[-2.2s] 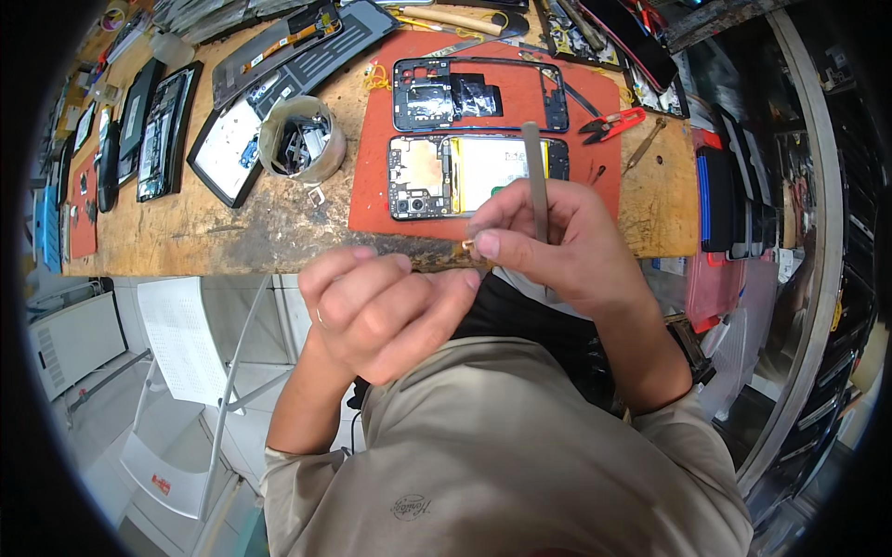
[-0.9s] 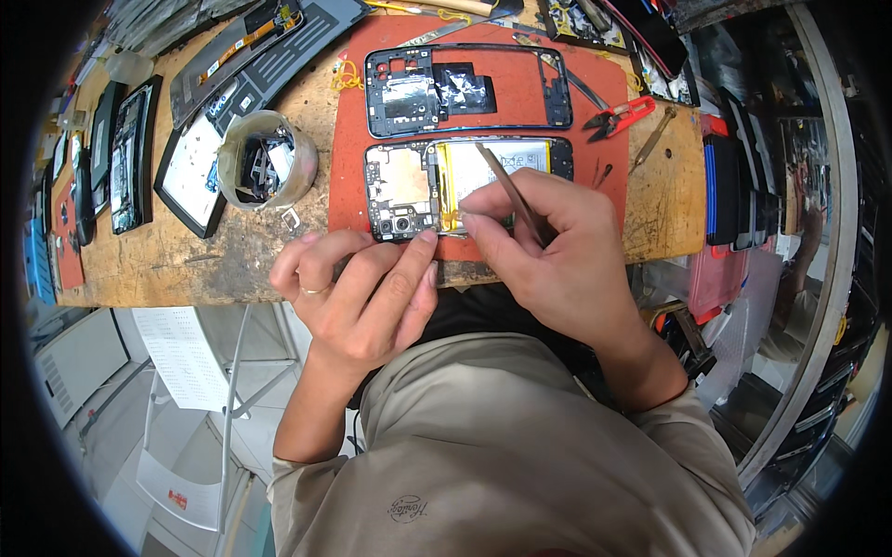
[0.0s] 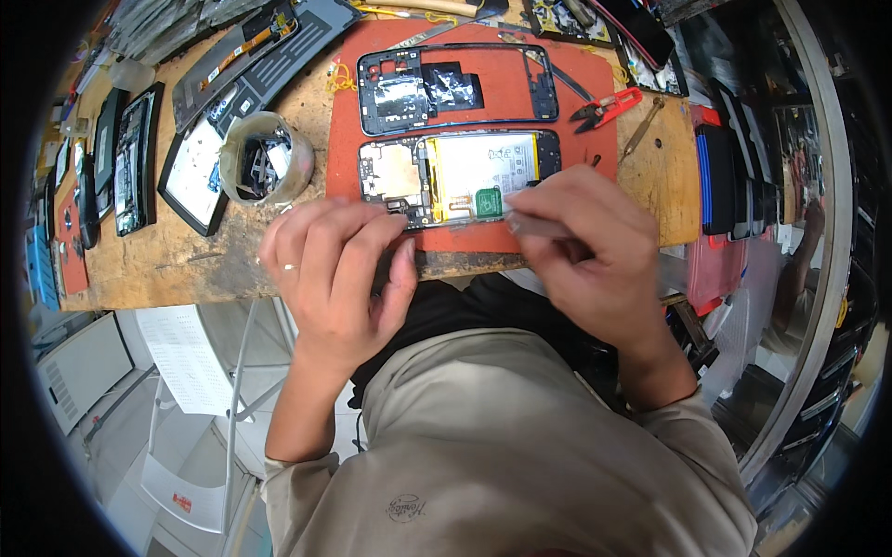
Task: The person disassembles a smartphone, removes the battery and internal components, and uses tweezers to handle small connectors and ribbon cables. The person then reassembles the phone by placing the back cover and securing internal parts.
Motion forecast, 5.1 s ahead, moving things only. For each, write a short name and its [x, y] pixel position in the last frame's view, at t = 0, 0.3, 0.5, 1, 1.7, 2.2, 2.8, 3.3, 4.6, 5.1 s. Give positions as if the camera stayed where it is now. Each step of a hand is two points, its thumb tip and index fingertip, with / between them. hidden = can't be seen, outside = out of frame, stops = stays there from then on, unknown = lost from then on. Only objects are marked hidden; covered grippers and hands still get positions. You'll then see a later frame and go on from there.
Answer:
metal tweezers: [544, 227] [487, 239] [484, 236] [479, 238] [476, 245] [473, 256] [466, 272] [469, 264] stops
left hand: [405, 248]/[399, 212] [423, 246]/[426, 201] [418, 238]/[422, 199] [413, 241]/[425, 202] [438, 251]/[423, 204] [432, 247]/[428, 210] [430, 255]/[420, 221] [432, 246]/[426, 213] stops
right hand: [519, 222]/[509, 195] [491, 234]/[478, 214] [487, 232]/[477, 212] [484, 237]/[477, 218] [478, 243]/[473, 218] [478, 255]/[479, 228] [474, 259]/[470, 229] [472, 258]/[470, 224] [473, 257]/[469, 222] [474, 250]/[478, 228]

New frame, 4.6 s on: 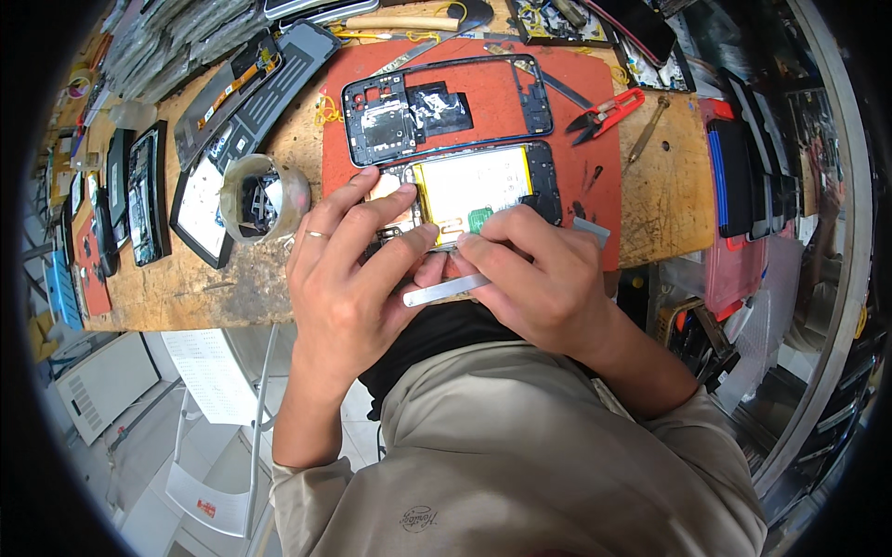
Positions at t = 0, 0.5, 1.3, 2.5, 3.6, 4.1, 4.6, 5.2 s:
opened smartphone body: [461, 195] [461, 196] [461, 193] [461, 204] [462, 207] [456, 203] [487, 127] [608, 6]
blue-edged phone midframe: [447, 109] [447, 109] [447, 109] [481, 81] [458, 211] [452, 204] [486, 135] outside
metal tweezers: [463, 284] [462, 288] [464, 281] hidden [656, 120] stops
left hand: [435, 264]/[425, 234] [433, 264]/[425, 234] [433, 260]/[423, 228] [389, 258]/[381, 163] [338, 267]/[330, 242] [379, 259]/[318, 172] [397, 277]/[401, 250] [597, 215]/[618, 195]
right hand: [477, 277]/[468, 244] [477, 270]/[477, 250] [471, 275]/[471, 246] [549, 49]/[540, 34] [518, 238]/[492, 160] [522, 234]/[494, 164] [561, 184]/[553, 111] [674, 52]/[621, 21]

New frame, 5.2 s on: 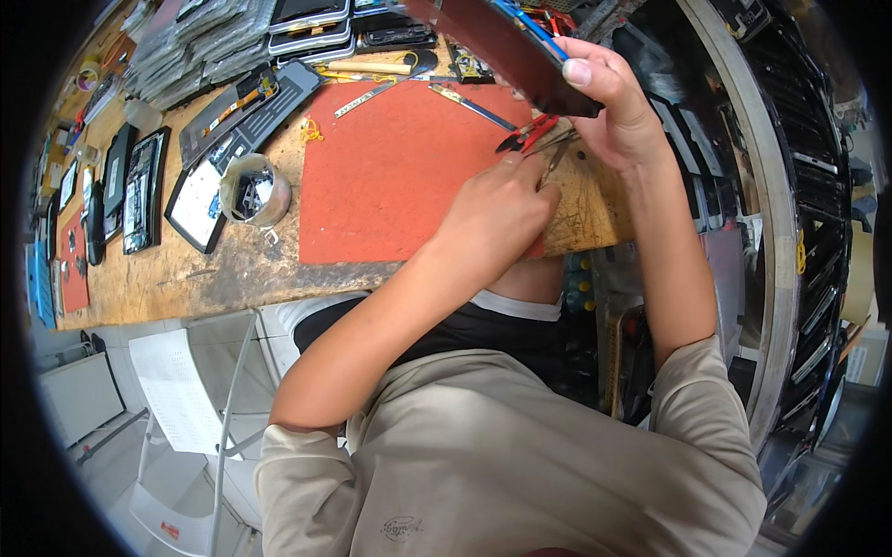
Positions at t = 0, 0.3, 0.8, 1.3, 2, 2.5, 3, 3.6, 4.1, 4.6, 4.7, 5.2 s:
opened smartphone body: [509, 45] [510, 40] [498, 49] [406, 213] [406, 218] [406, 217] [408, 217] [405, 225] [412, 215] [414, 199] [412, 190] [413, 160]
blue-edged phone midframe: [530, 26] [545, 20] [515, 29] [404, 210] [405, 216] [405, 215] [407, 216] [405, 227] [411, 212] [413, 202] [413, 198] [414, 162]
small gray rectangular piece: [520, 225] [520, 225] [534, 135] stops
left hand: [527, 220]/[543, 201] [527, 211]/[541, 203] [536, 217]/[551, 166] [316, 276]/[314, 267] [324, 260]/[321, 236] [343, 259]/[328, 241] [371, 258]/[355, 178] [377, 260]/[355, 191] [387, 248]/[370, 168] [353, 223]/[378, 178] [353, 207]/[379, 168] [378, 180]/[387, 154]
right hand: [560, 69]/[529, 56] [580, 65]/[533, 59] [555, 84]/[520, 64] [464, 251]/[461, 198] [465, 270]/[463, 217] [462, 268]/[460, 203] [463, 272]/[470, 222] [465, 271]/[477, 228] [470, 259]/[476, 210] [478, 233]/[477, 202] [473, 220]/[471, 196] [445, 173]/[444, 157]

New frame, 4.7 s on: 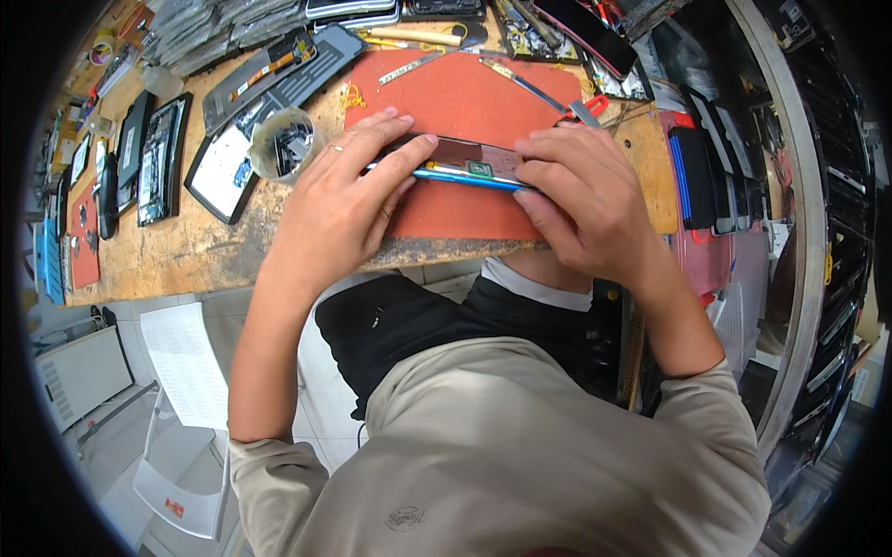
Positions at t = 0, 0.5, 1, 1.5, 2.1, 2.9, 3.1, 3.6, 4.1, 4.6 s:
opened smartphone body: [463, 164] [467, 135] [458, 128] [456, 118] [444, 114] [436, 109] [435, 113] [437, 126] stops
blue-edged phone midframe: [463, 173] [467, 136] [458, 128] [456, 117] [444, 113] [436, 106] [435, 110] [437, 124] stops
left hand: [394, 179]/[426, 139] [427, 151]/[439, 125] [415, 145]/[426, 117] [421, 137]/[433, 109] [411, 122]/[423, 95] [405, 118]/[415, 74] [399, 123]/[411, 86] [398, 142]/[409, 112] [390, 151]/[420, 118] [394, 145]/[418, 118]
right hand: [523, 200]/[525, 175] [497, 149]/[499, 132] [498, 145]/[506, 128] [491, 130]/[487, 113] [489, 131]/[470, 113] [492, 126]/[456, 110] [487, 138]/[460, 113] [496, 144]/[464, 125] [487, 145]/[452, 133] [490, 140]/[451, 126]

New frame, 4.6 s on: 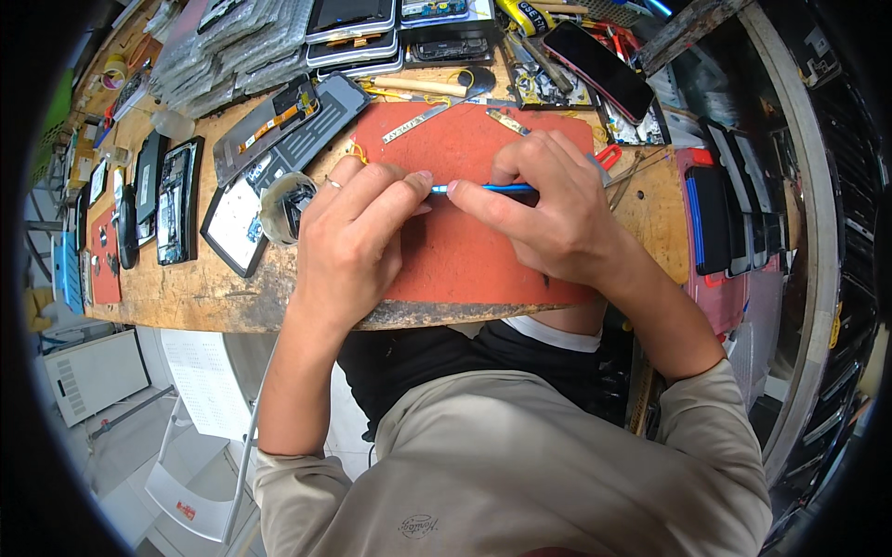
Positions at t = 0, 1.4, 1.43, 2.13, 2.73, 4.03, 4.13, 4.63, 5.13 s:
opened smartphone body: [440, 191] [507, 214] [505, 217] [444, 223] [470, 207] [499, 235] [506, 233] [538, 237] [537, 236]
blue-edged phone midframe: [440, 189] [510, 214] [508, 218] [444, 223] [467, 199] [499, 235] [506, 233] [541, 237] [539, 236]
left hand: [401, 207]/[422, 184] [484, 215]/[498, 191] [481, 215]/[493, 192] [443, 223]/[436, 195] [396, 207]/[394, 176] [470, 244]/[496, 202] [481, 242]/[502, 203] [526, 245]/[541, 209] [509, 242]/[532, 210]
right hand: [496, 201]/[454, 194] [540, 226]/[553, 205] [542, 232]/[557, 209] [500, 232]/[502, 217] [510, 230]/[506, 200] [539, 247]/[538, 239] [536, 247]/[534, 233] [564, 251]/[576, 238] [552, 250]/[567, 229]

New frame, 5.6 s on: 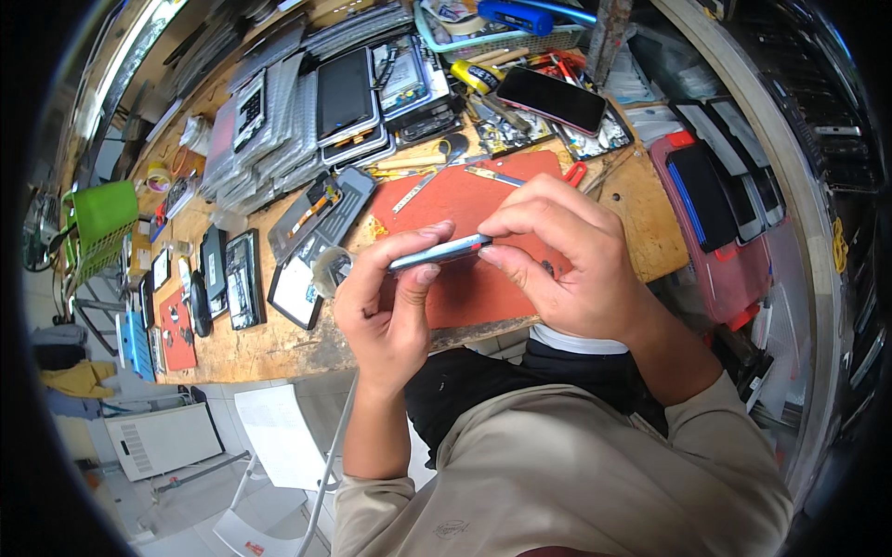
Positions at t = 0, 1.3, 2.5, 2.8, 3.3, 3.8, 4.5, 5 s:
opened smartphone body: [440, 253] [449, 269] [441, 283] [447, 291] [455, 281] [491, 234] [437, 267] [434, 298]
blue-edged phone midframe: [440, 252] [452, 263] [441, 283] [447, 291] [455, 278] [522, 200] [437, 266] [437, 301]
left hand: [432, 264]/[425, 234] [396, 247]/[392, 219] [442, 284]/[442, 256] [442, 291]/[446, 267] [447, 282]/[452, 246] [374, 291]/[374, 275] [441, 282]/[382, 221] [429, 301]/[408, 276]
right hand: [484, 262]/[487, 236] [462, 326]/[445, 302] [470, 293]/[439, 277] [472, 300]/[440, 288] [477, 283]/[440, 288] [539, 221]/[459, 241] [466, 304]/[434, 251] [453, 317]/[438, 287]

